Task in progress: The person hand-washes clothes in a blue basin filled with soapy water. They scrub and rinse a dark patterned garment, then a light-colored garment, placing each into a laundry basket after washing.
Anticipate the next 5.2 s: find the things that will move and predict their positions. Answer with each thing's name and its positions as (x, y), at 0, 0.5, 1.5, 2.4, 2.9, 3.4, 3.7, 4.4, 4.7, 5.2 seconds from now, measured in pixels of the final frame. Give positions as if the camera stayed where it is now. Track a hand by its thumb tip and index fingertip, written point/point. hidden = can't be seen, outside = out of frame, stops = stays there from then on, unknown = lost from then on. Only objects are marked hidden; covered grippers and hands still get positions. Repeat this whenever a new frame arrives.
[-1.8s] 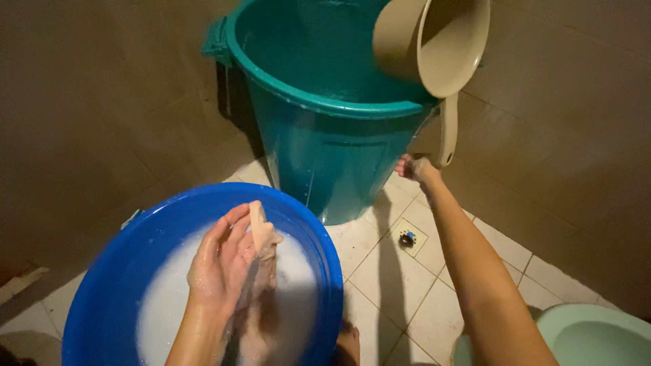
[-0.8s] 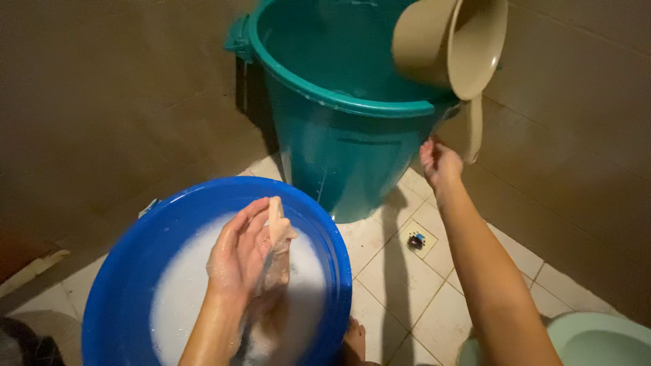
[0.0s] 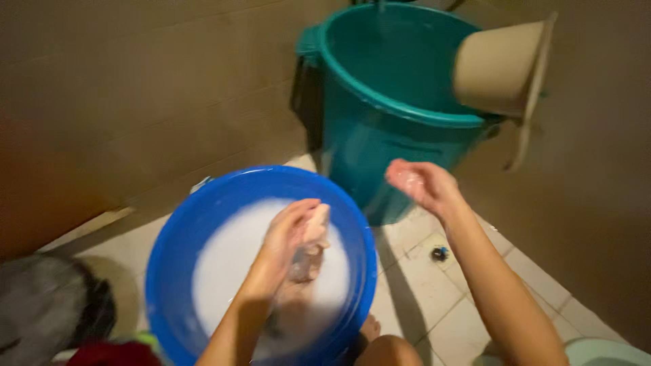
light peach garment: (308, 254) (283, 270) (256, 271) (229, 267) (255, 273) (245, 278) (230, 268) (237, 274) (236, 257) (263, 283)
left hand: (306, 207)/(317, 201) (286, 229)/(283, 205) (242, 225)/(261, 228) (159, 211)/(186, 216) (233, 218)/(244, 217) (243, 227)/(253, 222) (158, 210)/(165, 199) (221, 244)/(220, 220) (174, 229)/(204, 218) (236, 218)/(255, 231)
right hand: (410, 165)/(397, 164) (299, 214)/(293, 220) (251, 188)/(264, 196) (247, 228)/(233, 221) (232, 210)/(239, 213) (262, 254)/(252, 243) (264, 270)/(273, 269) (267, 233)/(263, 233) (278, 192)/(272, 194) (250, 205)/(258, 208)

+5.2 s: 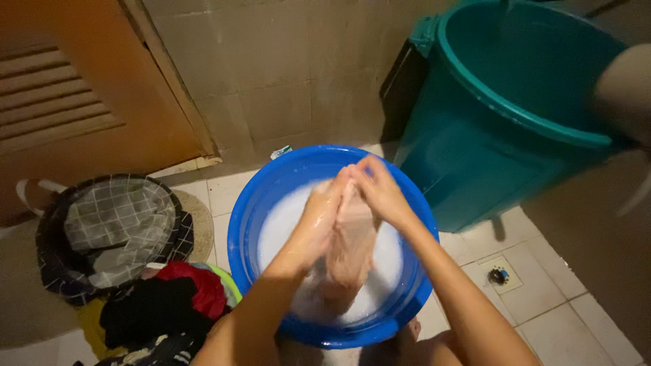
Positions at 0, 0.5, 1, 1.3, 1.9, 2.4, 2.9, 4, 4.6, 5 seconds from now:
light peach garment: (350, 242) (359, 199) (344, 251) (346, 225) (339, 218) (401, 225) (367, 227) (345, 223) (349, 216) (348, 245)
left hand: (344, 177)/(356, 193) (335, 159)/(343, 179) (356, 204)/(366, 203) (332, 167)/(354, 168) (342, 176)/(341, 154) (390, 261)/(387, 247) (355, 183)/(347, 191) (339, 168)/(335, 160) (330, 166)/(344, 173) (351, 181)/(360, 190)
right hand: (352, 170)/(355, 176) (425, 138)/(412, 142) (341, 177)/(345, 175) (378, 174)/(381, 179) (363, 170)/(357, 166) (435, 142)/(431, 133) (405, 224)/(406, 205) (371, 204)/(366, 203) (367, 159)/(365, 166) (351, 174)/(359, 185)

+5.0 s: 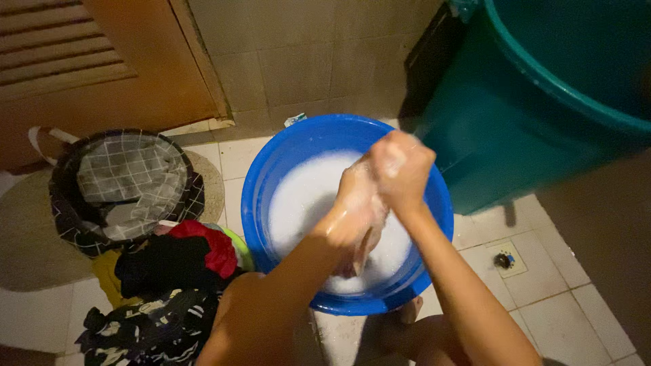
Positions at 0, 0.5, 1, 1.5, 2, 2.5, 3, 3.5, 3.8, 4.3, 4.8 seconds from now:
light peach garment: (368, 219) (373, 195) (351, 181) (370, 183) (339, 239) stops
left hand: (376, 151)/(385, 161) (365, 122)/(372, 125) (331, 120)/(332, 121) (335, 129)/(333, 126) (342, 133)/(330, 113) (338, 130)/(328, 113) stops
right hand: (379, 142)/(387, 155) (383, 161)/(378, 156) (396, 177)/(392, 170) (426, 138)/(420, 140) (440, 141)/(441, 124) (449, 137)/(449, 125) (453, 136)/(450, 127) (454, 134)/(451, 127) (454, 134)/(452, 125) (455, 134)/(451, 132) (454, 136)/(451, 132)

